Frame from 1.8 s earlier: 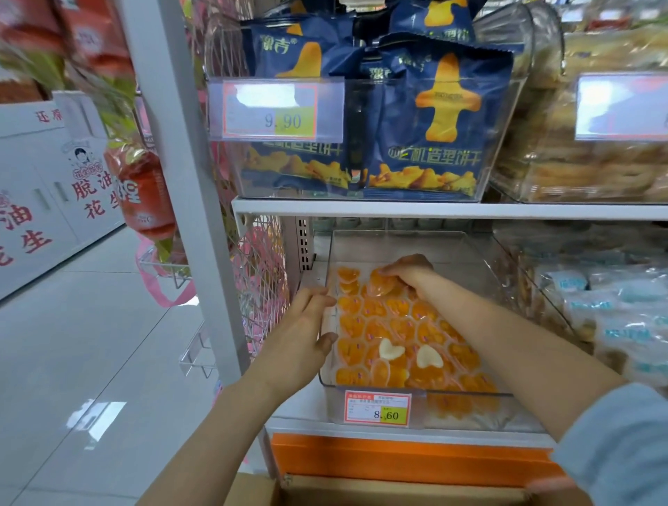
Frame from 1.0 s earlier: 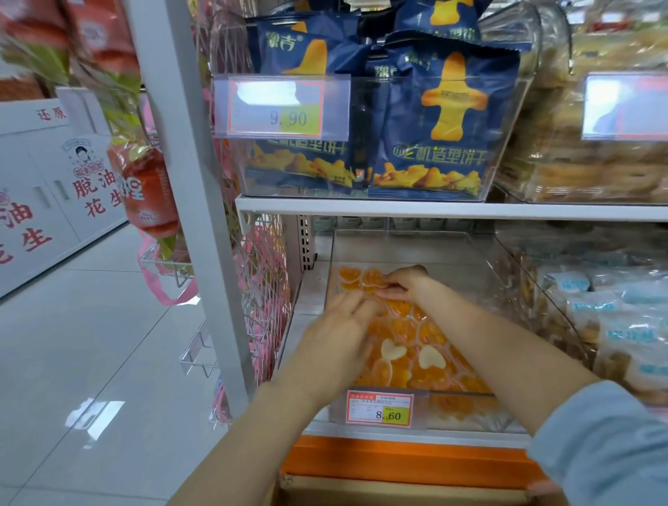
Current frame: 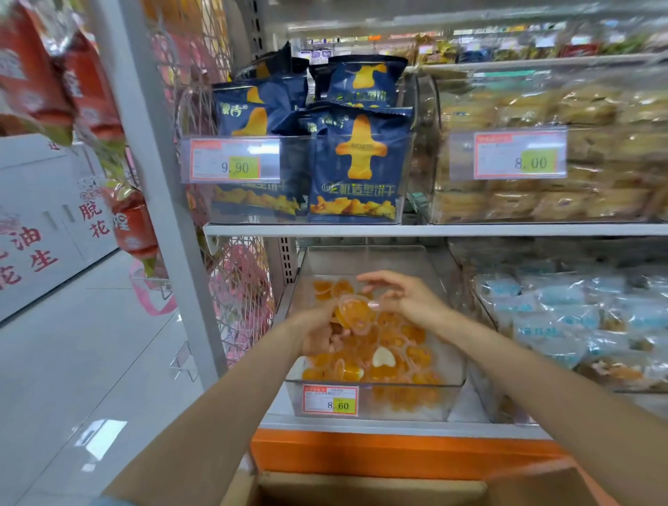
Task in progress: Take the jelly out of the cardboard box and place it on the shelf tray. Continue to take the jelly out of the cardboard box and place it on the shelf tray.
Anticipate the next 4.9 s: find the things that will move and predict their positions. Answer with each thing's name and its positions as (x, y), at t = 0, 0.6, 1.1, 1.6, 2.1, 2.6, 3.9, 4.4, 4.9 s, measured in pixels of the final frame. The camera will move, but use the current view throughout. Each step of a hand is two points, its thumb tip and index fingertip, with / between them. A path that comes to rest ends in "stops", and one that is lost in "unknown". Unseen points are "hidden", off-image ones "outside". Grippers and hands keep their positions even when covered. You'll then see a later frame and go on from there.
orange heart-shaped jelly cup: (354, 313) (368, 288) stops
orange heart-shaped jelly cup: (383, 361) (383, 361) (383, 361) (383, 361) (388, 355) (380, 305) (387, 295) (388, 289) (385, 288)
orange heart-shaped jelly cup: (350, 372) (350, 372) (350, 372) (350, 372) (350, 372) (350, 372) (348, 314) stops
left hand: (357, 296)/(357, 319) (339, 280)/(342, 302) (295, 321)/(293, 295) (298, 317)/(298, 289) (396, 365)/(393, 346) (378, 296)/(390, 305) (352, 320)/(343, 305) (340, 301)/(342, 304) (354, 319)/(357, 315)
right hand: (370, 308)/(358, 280) (364, 286)/(367, 273) (361, 278)/(372, 279) (364, 276)/(383, 285) (383, 284)/(389, 284) (382, 292)/(382, 284) (382, 295)/(388, 287) (395, 291)/(396, 292) (395, 286)/(392, 289)

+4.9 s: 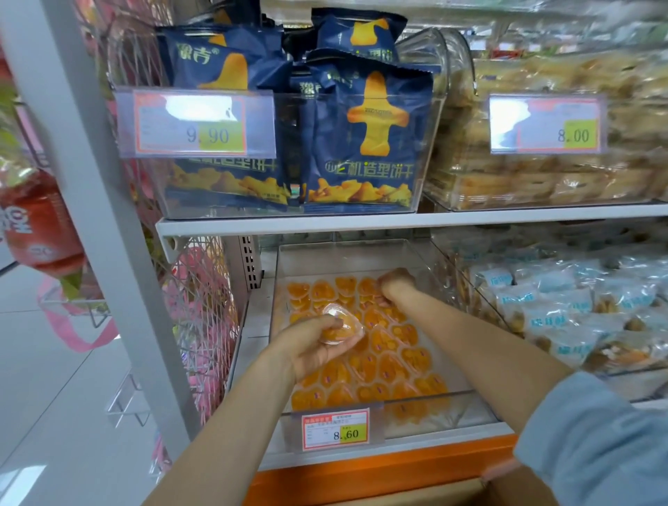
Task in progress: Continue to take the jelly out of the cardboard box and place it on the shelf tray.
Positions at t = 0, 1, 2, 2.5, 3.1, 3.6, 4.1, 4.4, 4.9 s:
orange heart-shaped jelly cup: (340, 326) (393, 269) (390, 281) stops
left hand: (348, 326)/(349, 321) (324, 309)/(320, 283) (324, 312)/(325, 291) (387, 382)/(382, 357) outside outside outside outside outside
right hand: (378, 283)/(375, 288) (385, 298)/(388, 270) (387, 278)/(384, 272) (419, 379)/(402, 354) outside outside outside outside outside

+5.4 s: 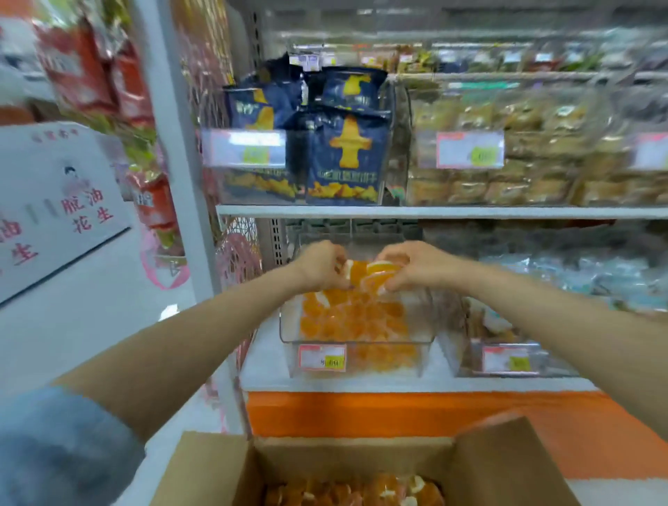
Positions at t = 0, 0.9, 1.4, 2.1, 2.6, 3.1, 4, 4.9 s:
handful of orange jelly cups: (360, 280) (354, 312) hidden hidden hidden hidden hidden hidden
orange heart-shaped jelly cup: hidden hidden (374, 287) (334, 275) (317, 287) (315, 282) (310, 280) (310, 280)
orange heart-shaped jelly cup: hidden hidden hidden (318, 318) (318, 318) (318, 318) (313, 319) (332, 280)
left hand: (354, 290)/(344, 279) (340, 323)/(329, 311) (323, 312)/(318, 309) (296, 296)/(292, 279) stops
right hand: (374, 297)/(372, 275) (391, 294)/(372, 290) (371, 286)/(372, 272) (332, 279)/(336, 273) (318, 288)/(326, 286) (318, 274)/(324, 278) (310, 332)/(311, 308) (346, 286)/(343, 284)

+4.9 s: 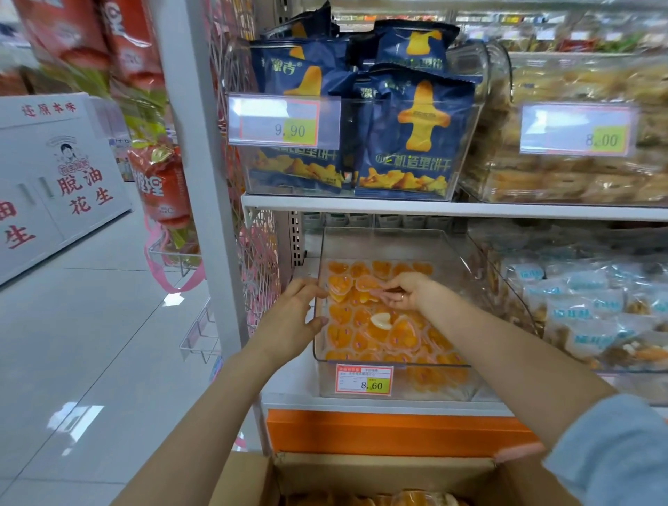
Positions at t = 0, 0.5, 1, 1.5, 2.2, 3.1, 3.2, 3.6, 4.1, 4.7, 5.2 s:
orange heart-shaped jelly cup: (403, 334) (403, 334) (406, 332) (409, 302) (396, 289) (385, 287) stops
orange heart-shaped jelly cup: (381, 323) (381, 323) (383, 319) (366, 300) (370, 305) (366, 314) (366, 314) (392, 319) (411, 297) (409, 288) (409, 289)
left hand: (328, 312)/(329, 288) (327, 310)/(328, 288) (387, 327)/(389, 298) (374, 307)/(370, 296) (382, 297)/(364, 294) (375, 313)/(370, 311) (374, 315)/(371, 311) (397, 323)/(384, 319) (384, 295)/(373, 294) (366, 294)/(363, 293) (407, 437)/(406, 429)
right hand: (380, 292)/(378, 289) (373, 292)/(370, 295) (398, 323)/(398, 315) (405, 296)/(410, 288) (401, 285)/(405, 287) (383, 289)/(386, 293) (387, 282)/(397, 287) (388, 342)/(387, 299) (425, 300)/(425, 295) (422, 295)/(418, 288) (443, 420)/(434, 418)

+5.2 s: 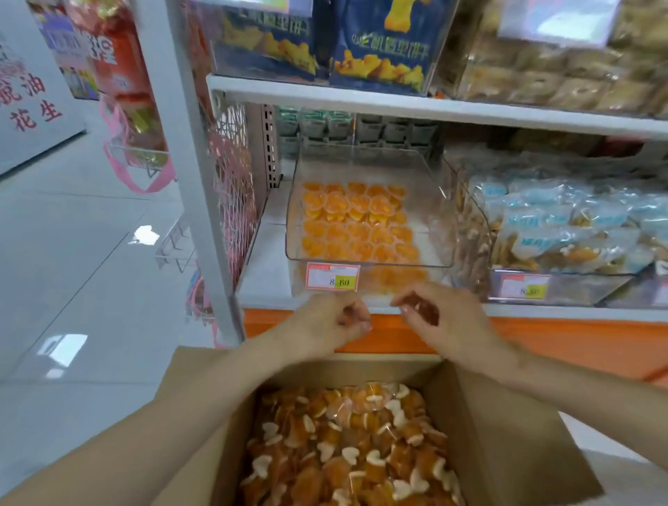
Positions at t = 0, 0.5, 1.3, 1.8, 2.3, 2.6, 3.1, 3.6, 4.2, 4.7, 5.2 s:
handful of orange jelly cups: hidden (351, 497) (346, 500) (348, 483) (391, 306) (371, 222) (361, 241) hidden hidden hidden hidden
orange heart-shaped jelly cup: hidden hidden hidden hidden hidden hidden hidden (389, 216) (381, 240) (412, 187) (401, 199)
left hand: (367, 320)/(367, 316) outside/(321, 457) outside/(334, 465) (325, 501)/(342, 479) (371, 316)/(400, 294) (359, 237)/(369, 228) (360, 257)/(357, 221) (366, 226)/(359, 211) (369, 235)/(367, 226) (320, 226)/(317, 195) (311, 236)/(318, 206)
right hand: (399, 304)/(392, 303) outside/(371, 478) outside/(362, 477) (375, 499)/(359, 459) (422, 342)/(399, 285) (381, 242)/(383, 205) (366, 258)/(372, 223) (386, 220)/(379, 201) (372, 263)/(368, 216) (403, 200)/(404, 171) (397, 215)/(402, 192)

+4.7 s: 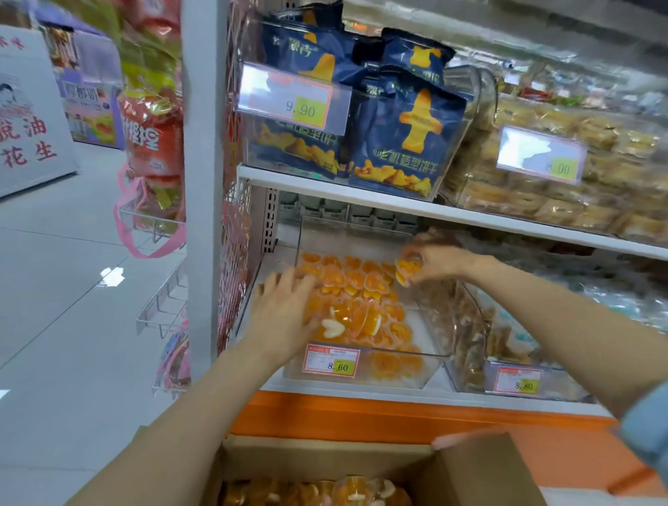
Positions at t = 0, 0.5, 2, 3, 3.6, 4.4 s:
orange heart-shaped jelly cup: (408, 269) (394, 276) hidden hidden hidden hidden
orange heart-shaped jelly cup: (367, 321) (367, 321) (397, 286) (393, 293) (404, 297) hidden
left hand: (324, 307)/(322, 275) (313, 315)/(321, 285) (317, 311)/(321, 288) (315, 310)/(318, 288) (345, 312)/(351, 298) (344, 327)/(335, 313)
right hand: (400, 281)/(400, 253) (390, 292)/(395, 269) (393, 304)/(391, 269) (396, 315)/(385, 275) (354, 328)/(335, 310) (365, 321)/(364, 299)

